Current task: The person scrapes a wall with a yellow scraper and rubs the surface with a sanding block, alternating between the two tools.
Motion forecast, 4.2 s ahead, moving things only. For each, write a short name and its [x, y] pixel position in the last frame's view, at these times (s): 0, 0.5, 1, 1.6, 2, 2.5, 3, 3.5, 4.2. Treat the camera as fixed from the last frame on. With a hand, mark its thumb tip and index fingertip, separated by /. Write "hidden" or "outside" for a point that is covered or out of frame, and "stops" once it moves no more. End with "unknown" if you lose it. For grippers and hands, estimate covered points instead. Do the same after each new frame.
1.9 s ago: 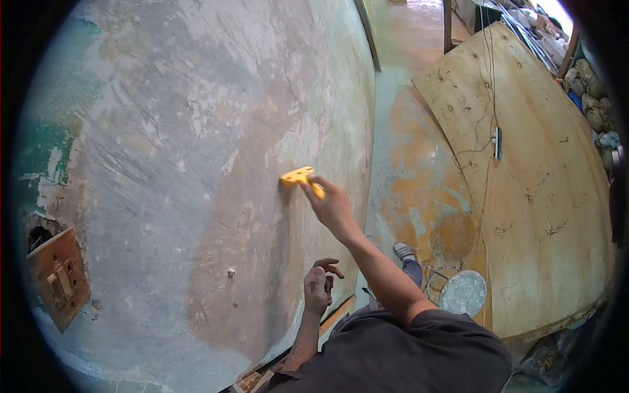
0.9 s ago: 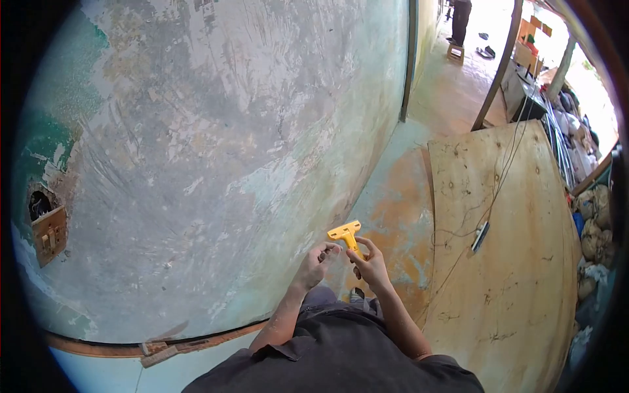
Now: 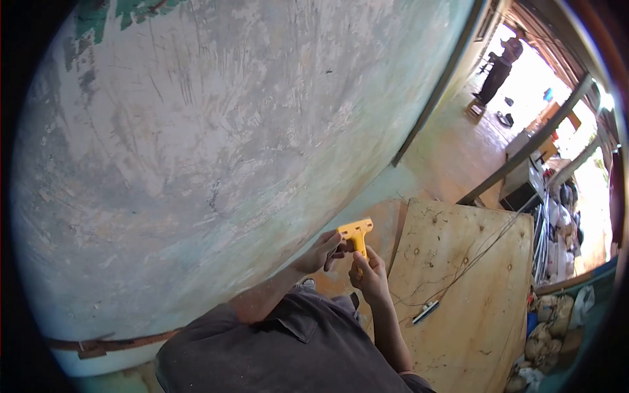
yellow scraper: [357, 235] [348, 189] [329, 196] [298, 177] [309, 172] [306, 174] [306, 177] [300, 182] [294, 179]
brown sanding block: [330, 260] [347, 228] [358, 222] [346, 204] [338, 193] [334, 195] [337, 202] [333, 205] hidden
left hand: [336, 231]/[349, 239] [326, 198]/[343, 199] [328, 200]/[340, 196] [311, 177]/[311, 182] [303, 181]/[315, 175] [299, 185]/[313, 177] [298, 188]/[313, 181] [294, 192]/[310, 185] [291, 190]/[307, 185]
right hand: [357, 253]/[351, 250] [357, 200]/[352, 205] [343, 192]/[350, 206] [319, 179]/[311, 187] [319, 177]/[319, 190] [316, 177]/[322, 193] [317, 182]/[321, 196] [313, 187]/[316, 199] [310, 184]/[313, 200]

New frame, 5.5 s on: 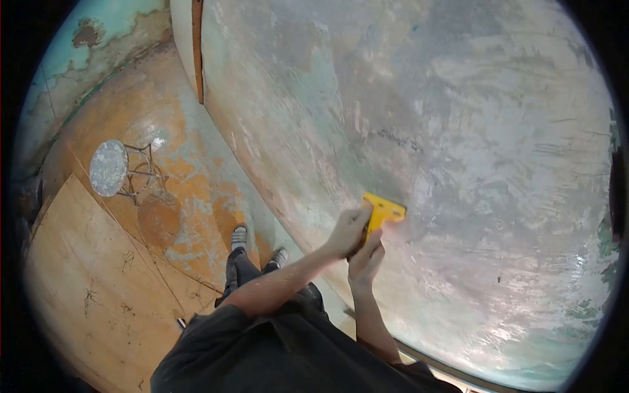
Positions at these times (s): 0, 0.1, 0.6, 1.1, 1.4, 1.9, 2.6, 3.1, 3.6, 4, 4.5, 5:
yellow scraper: [380, 213] [380, 222] [377, 219] [382, 219] [379, 235] [376, 215] [381, 217] [370, 220] [374, 212] [381, 218] [378, 208] [373, 217]
right hand: [375, 233]/[355, 242] [375, 238]/[353, 245] [376, 242]/[356, 244] [374, 236]/[353, 240] [377, 247]/[354, 253] [373, 236]/[349, 244] [371, 236]/[352, 243] [367, 234]/[349, 243] [370, 234]/[352, 242] [377, 234]/[355, 236] [370, 226]/[349, 225] [375, 238]/[353, 248]

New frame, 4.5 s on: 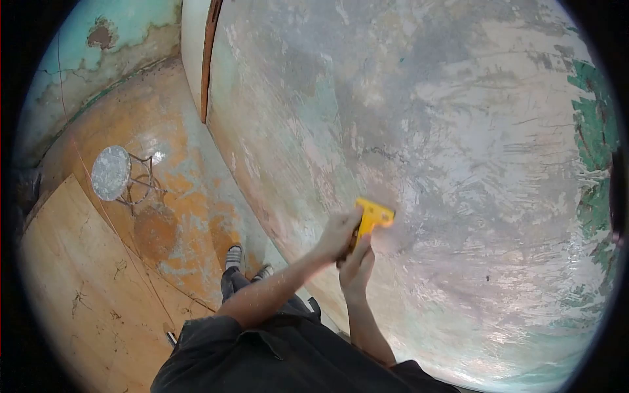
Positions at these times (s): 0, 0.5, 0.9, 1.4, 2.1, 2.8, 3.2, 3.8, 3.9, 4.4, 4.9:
yellow scraper: [371, 217] [367, 226] [362, 200] [364, 205] [363, 212] [365, 205] [358, 197] [356, 197] [360, 211] [350, 203] [358, 196]
left hand: [358, 208]/[365, 229] [356, 221]/[361, 240] [348, 196]/[356, 214] [349, 200]/[358, 218] [352, 205]/[358, 225] [352, 202]/[358, 220] [347, 195]/[355, 216] [346, 193]/[354, 212] [345, 199]/[353, 218] [340, 194]/[347, 212] [343, 193]/[346, 210]
right hand: [364, 233]/[345, 234] [369, 244]/[349, 254] [362, 219]/[344, 230] [362, 222]/[346, 231] [362, 229]/[345, 237] [360, 226]/[342, 233] [359, 221]/[337, 226] [354, 214]/[336, 220] [354, 217]/[336, 222] [349, 217]/[330, 226] [357, 208]/[338, 220]

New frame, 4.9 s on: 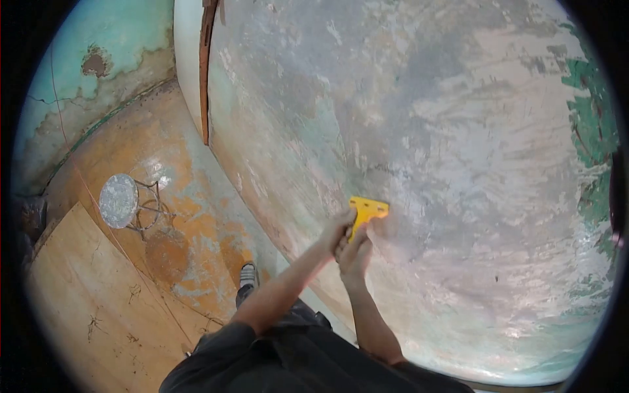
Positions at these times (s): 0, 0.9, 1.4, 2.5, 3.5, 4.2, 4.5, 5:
yellow scraper: [366, 212] [362, 213] [364, 197] [359, 208] [334, 238] [393, 292] [343, 336] [354, 313]
left hand: [351, 210]/[355, 226] [350, 212]/[359, 223] [350, 197]/[361, 206] [345, 191]/[355, 203] [326, 246]/[329, 249] [334, 335]/[339, 327] [330, 346]/[333, 339] [345, 314]/[352, 319]
right hand: [366, 224]/[348, 237] [363, 231]/[347, 243] [362, 215]/[350, 227] [352, 219]/[337, 223] [343, 254]/[332, 260] [388, 308]/[381, 308] [343, 349]/[337, 349] [357, 330]/[339, 333]

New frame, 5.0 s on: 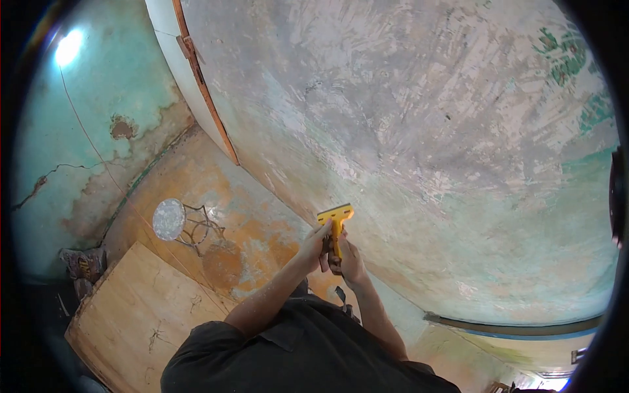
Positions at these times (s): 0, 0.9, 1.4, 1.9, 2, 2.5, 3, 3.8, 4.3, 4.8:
yellow scraper: [337, 218] [335, 142] [333, 137] [322, 143] [327, 150] [317, 138] [316, 131] [324, 141] [317, 135] [322, 138]
left hand: [328, 219]/[342, 229] [332, 144]/[341, 164] [331, 142]/[341, 160] [320, 148]/[332, 160] [322, 149]/[334, 163] [314, 139]/[328, 153] [311, 133]/[326, 144] [319, 143]/[331, 155] [313, 137]/[327, 147] [324, 143]/[330, 153]
right hand: [344, 235]/[330, 244] [340, 154]/[335, 157] [337, 154]/[334, 156] [326, 156]/[323, 161] [325, 159]/[322, 164] [319, 153]/[319, 156] [318, 146]/[317, 152] [322, 152]/[320, 160] [314, 145]/[317, 148] [322, 150]/[321, 154]

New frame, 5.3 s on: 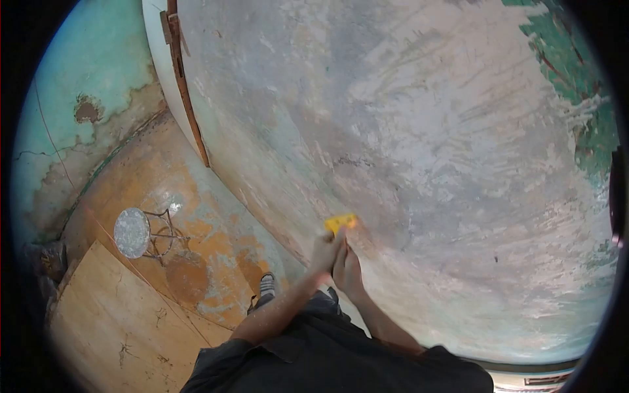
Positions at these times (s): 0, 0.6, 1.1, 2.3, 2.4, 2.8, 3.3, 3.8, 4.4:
yellow scraper: [341, 224] [326, 197] [312, 191] [293, 174] [303, 204] [331, 272] [331, 297] [312, 357] [311, 358]
brown sanding block: hidden hidden hidden hidden hidden hidden [289, 309] [296, 345] [274, 370]
left hand: [335, 219]/[344, 233] [324, 202]/[337, 214] [316, 199]/[325, 209] [290, 175]/[303, 187] [301, 203]/[310, 216] [328, 275]/[325, 274] [290, 295]/[296, 303] [298, 339]/[295, 342] [277, 362]/[273, 361]
right hand: [339, 235]/[335, 226] [329, 220]/[328, 214] [318, 216]/[313, 213] [299, 189]/[290, 210] [307, 215]/[295, 234] [338, 276]/[330, 287] [331, 307]/[326, 306] [313, 368]/[319, 355] [315, 367]/[311, 363]

